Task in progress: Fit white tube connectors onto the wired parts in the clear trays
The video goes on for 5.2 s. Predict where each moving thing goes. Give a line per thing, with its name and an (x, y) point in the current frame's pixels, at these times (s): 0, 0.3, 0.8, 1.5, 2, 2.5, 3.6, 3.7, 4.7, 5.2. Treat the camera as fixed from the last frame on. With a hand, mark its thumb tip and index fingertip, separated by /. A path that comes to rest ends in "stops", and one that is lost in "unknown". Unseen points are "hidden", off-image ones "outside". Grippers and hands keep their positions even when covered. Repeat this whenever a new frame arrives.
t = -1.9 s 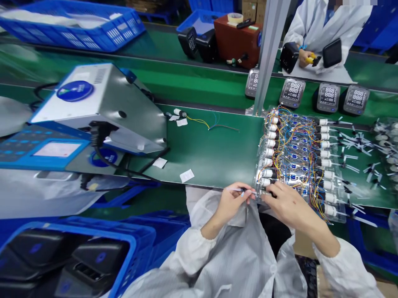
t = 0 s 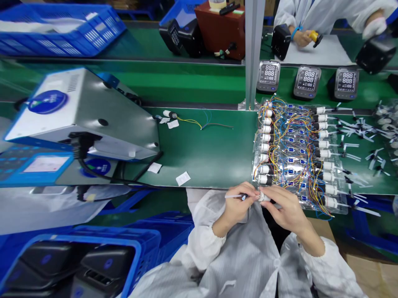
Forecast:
white tube connector with black joint: hidden hidden hidden hidden hidden hidden (239, 178) (240, 178) (245, 178) (247, 179)
left hand: (259, 197)/(254, 198) (258, 201)/(256, 200) (258, 201)/(256, 197) (260, 201)/(259, 200) (263, 201)/(259, 200) (255, 202)/(255, 189) (243, 180)/(257, 174) (243, 166)/(256, 157) (260, 179)/(261, 180) (262, 182)/(262, 182)
right hand: (263, 203)/(257, 190) (263, 204)/(257, 193) (263, 205)/(258, 194) (264, 204)/(257, 194) (265, 204)/(259, 194) (386, 195)/(378, 181) (264, 200)/(259, 198) (268, 187)/(259, 185) (266, 187)/(263, 177) (267, 187)/(261, 178)

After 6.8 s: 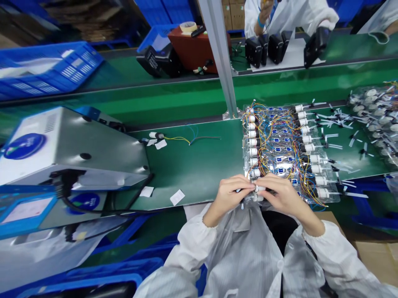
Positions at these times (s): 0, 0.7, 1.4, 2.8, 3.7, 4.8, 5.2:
white tube connector with black joint: hidden (377, 160) (251, 185) (237, 172) (237, 174) (237, 178) (237, 178)
left hand: (253, 189)/(256, 188) (223, 178)/(230, 176) (249, 193)/(257, 182) (249, 173)/(250, 172) (248, 172)/(249, 172) (249, 176)/(253, 173) (250, 176)/(252, 176)
right hand: (259, 192)/(253, 184) (380, 156)/(382, 165) (254, 190)/(254, 192) (259, 176)/(253, 175) (256, 178)/(252, 169) (256, 177)/(250, 171) (256, 179)/(249, 172)

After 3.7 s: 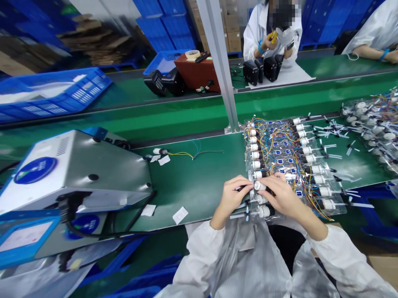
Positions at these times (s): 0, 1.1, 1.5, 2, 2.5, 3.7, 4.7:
white tube connector with black joint: hidden hidden hidden hidden hidden (269, 190) (239, 167)
left hand: (253, 186)/(253, 185) (253, 189)/(257, 186) (254, 190)/(256, 190) (255, 190)/(259, 186) (242, 186)/(247, 179) (268, 194)/(275, 187) (252, 167)/(249, 166)
right hand: (261, 191)/(256, 183) (261, 191)/(254, 185) (261, 192)/(254, 186) (261, 193)/(255, 187) (308, 191)/(305, 177) (276, 193)/(286, 199) (257, 174)/(254, 167)

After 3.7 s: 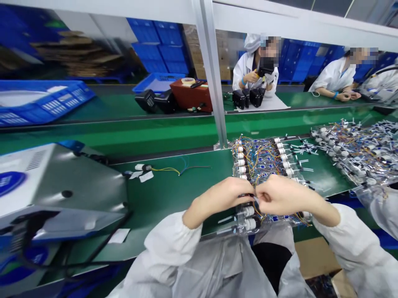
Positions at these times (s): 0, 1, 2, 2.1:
white tube connector with black joint: (254, 197) (227, 180) (228, 184) (229, 184)
left hand: (253, 200)/(259, 195) (239, 180)/(236, 179) (241, 183)/(239, 183) (241, 184)/(240, 183)
right hand: (260, 199)/(268, 204) (243, 186)/(241, 179) (243, 187)/(240, 181) (242, 188)/(240, 182)

